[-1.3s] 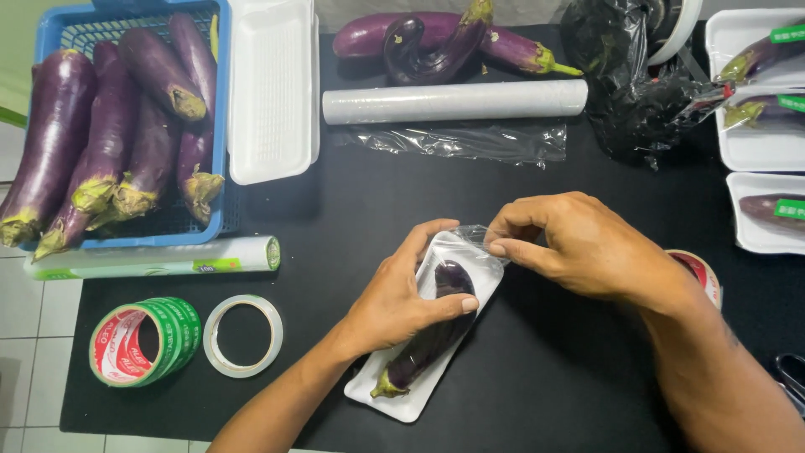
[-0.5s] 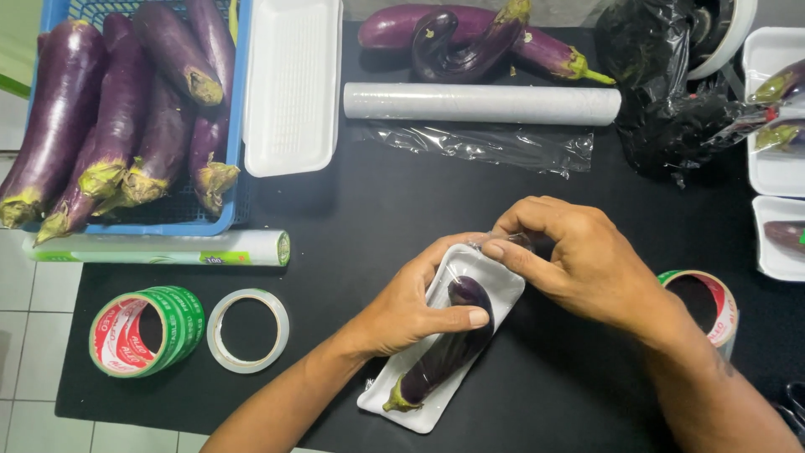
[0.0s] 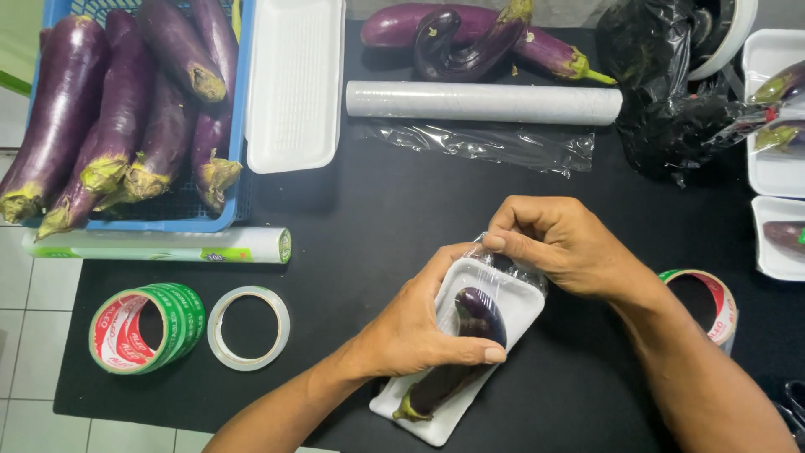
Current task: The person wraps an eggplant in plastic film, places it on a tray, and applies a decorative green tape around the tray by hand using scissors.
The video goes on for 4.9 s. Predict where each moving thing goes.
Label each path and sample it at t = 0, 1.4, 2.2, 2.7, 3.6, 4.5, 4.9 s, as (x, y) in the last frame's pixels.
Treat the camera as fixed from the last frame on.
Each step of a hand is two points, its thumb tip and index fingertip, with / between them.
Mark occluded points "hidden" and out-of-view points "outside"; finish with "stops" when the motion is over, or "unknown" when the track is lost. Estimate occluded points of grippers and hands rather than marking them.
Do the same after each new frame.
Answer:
film-wrapped white foam tray with eggplant: (458, 349) (460, 358) (478, 308) (485, 299) (477, 268) stops
left hand: (498, 351)/(485, 247) (483, 288)/(456, 291) (346, 234)/(413, 187) (478, 334)/(436, 245) (531, 312)/(581, 245) (703, 151)/(698, 116) (763, 118)/(700, 104)
right hand: (488, 239)/(495, 253) (518, 294)/(479, 290) (473, 367)/(481, 285) (458, 330)/(491, 270) (739, 273)/(742, 250) (756, 132)/(754, 145) (746, 137)/(742, 146)

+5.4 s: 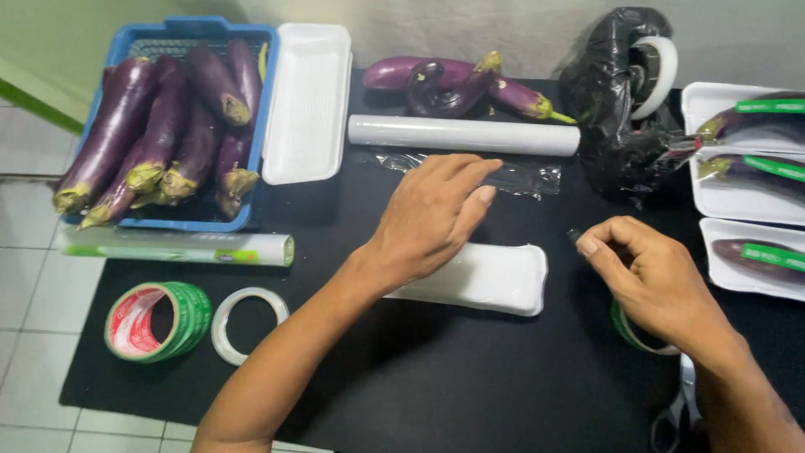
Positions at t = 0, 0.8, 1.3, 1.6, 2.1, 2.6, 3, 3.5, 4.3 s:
left hand: (487, 192)/(498, 164) (404, 305)/(382, 214) (539, 267)/(542, 198) (641, 176)/(631, 153) (689, 144)/(645, 137) (590, 145)/(585, 124) (394, 307)/(392, 213) (403, 308)/(393, 218) (651, 175)/(647, 137)
right hand: (584, 244)/(585, 257) (387, 247)/(455, 249) (717, 108)/(692, 122) (673, 124)/(669, 142) (683, 161)/(678, 169) (652, 207)/(659, 219) (406, 278)/(417, 285) (418, 269)/(472, 269) (683, 123)/(673, 135)

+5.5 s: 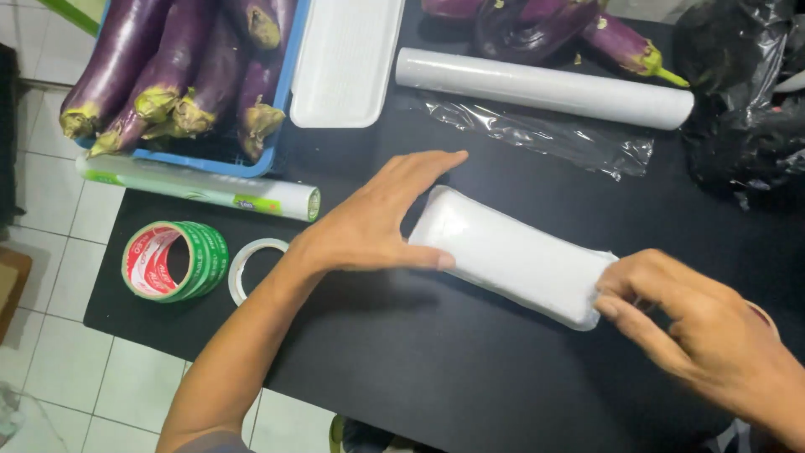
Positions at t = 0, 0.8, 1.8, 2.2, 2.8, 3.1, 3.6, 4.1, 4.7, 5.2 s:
film-wrapped white foam tray with eggplant: (513, 259) (503, 258) (530, 261) (530, 261) (530, 261) (523, 262) (509, 260) (507, 271) (478, 277) (478, 277)
left hand: (448, 263)/(463, 157) (438, 283)/(451, 191) (787, 161)/(785, 123) outside/(769, 134) (585, 240)/(580, 161) (458, 294)/(490, 195) (457, 294)/(480, 216) (455, 258)/(485, 169) (744, 195)/(778, 119) outside/(782, 122)
right hand: (608, 308)/(603, 304) (455, 254)/(481, 239) outside outside (693, 282)/(698, 289) (515, 335)/(541, 324) (507, 272)/(510, 273) (536, 272)/(539, 293) outside outside

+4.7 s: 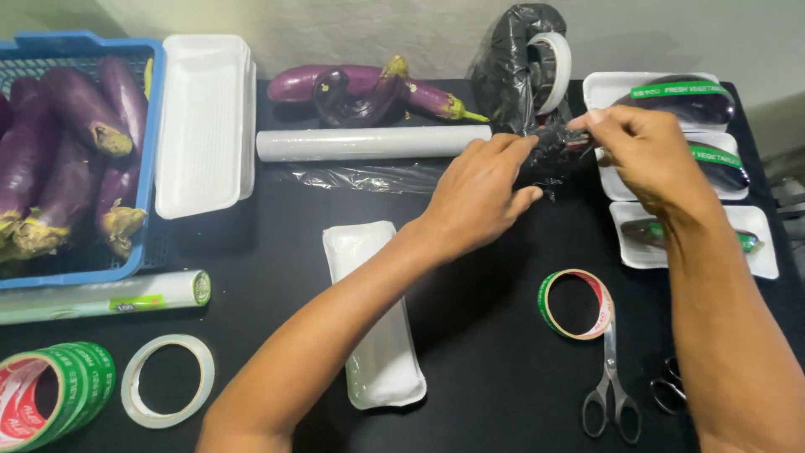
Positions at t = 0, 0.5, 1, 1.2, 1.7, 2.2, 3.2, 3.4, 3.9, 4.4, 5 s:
film-wrapped white foam tray with eggplant: (374, 315) (374, 315) (374, 315) (376, 318) (390, 315) (386, 323) (381, 354) (381, 354) (381, 354) (391, 341) (385, 347)
left hand: (536, 195)/(534, 139) (581, 129)/(543, 139) (495, 184)/(490, 164) (394, 275)/(396, 235) (398, 276)/(378, 254) (394, 287)/(388, 235) (553, 168)/(535, 144) (583, 135)/(545, 141) (455, 254)/(460, 211) (419, 335)/(429, 268) (411, 336)/(423, 269)
right hand: (588, 114)/(572, 124) (580, 151)/(580, 161) (538, 240)/(547, 250) (436, 372)/(448, 372) (362, 367)/(401, 372) (406, 355)/(398, 350) (589, 133)/(592, 144) (581, 152)/(581, 159) (526, 266)/(531, 278) outside (404, 325)/(420, 313)

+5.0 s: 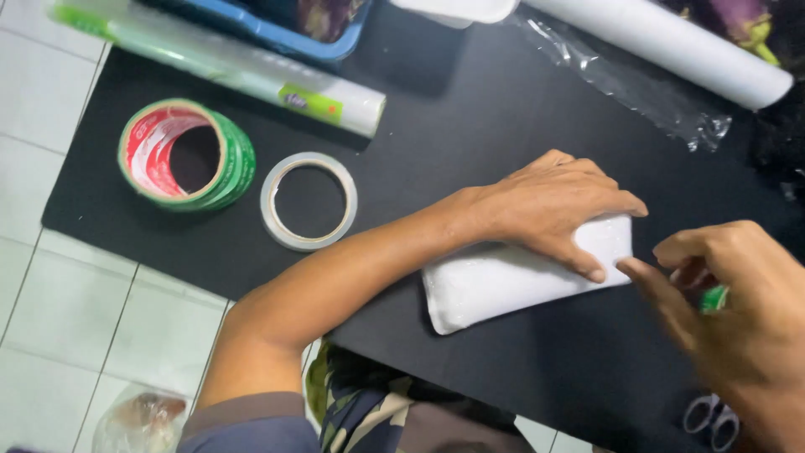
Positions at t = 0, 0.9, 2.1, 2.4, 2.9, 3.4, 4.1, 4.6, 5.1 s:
film-wrapped white foam tray with eggplant: (528, 273) (573, 277) (536, 266) (540, 274) (534, 267) (628, 236) (588, 242) (613, 247) (601, 220)
left hand: (602, 279)/(642, 214) outside (638, 244)/(633, 235) (640, 249)/(632, 237) (512, 335)/(481, 264) (573, 276)/(577, 240) (545, 285)/(555, 185) (552, 261)/(546, 217) (556, 259)/(565, 156)
right hand: (624, 266)/(661, 263) outside (467, 278)/(489, 297) (477, 297)/(525, 296) (636, 255)/(636, 215) (735, 309)/(728, 282) (650, 303)/(680, 277) (683, 327)/(696, 276) (644, 285)/(715, 209)

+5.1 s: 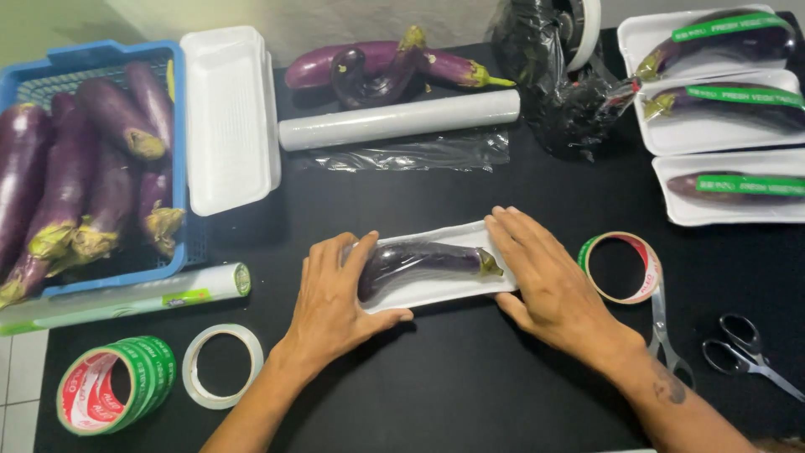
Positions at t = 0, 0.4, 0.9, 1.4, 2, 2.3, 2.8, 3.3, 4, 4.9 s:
film-wrapped white foam tray with eggplant: (430, 267) (426, 260) (417, 255) stops
green printed tape roll: (620, 268) (620, 268) (530, 168) (446, 144) (421, 135) (427, 139) (428, 143) (425, 141) (425, 145) (447, 187)
left hand: (412, 315)/(374, 236) (407, 303)/(363, 228) (468, 270)/(387, 130) (469, 201)/(435, 31) (447, 182)/(412, 45) (445, 188)/(414, 51) (447, 189)/(416, 53) (446, 189)/(418, 50) (448, 194)/(420, 53) (463, 236)/(465, 108)
right hand: (503, 295)/(490, 223) (526, 275)/(537, 245) (531, 238)/(540, 226) (469, 208)/(460, 209) (448, 180)/(466, 133) (462, 195)/(473, 138) (467, 205)/(474, 143) (453, 184)/(470, 128) (451, 186)/(469, 148) (497, 167)/(507, 176)

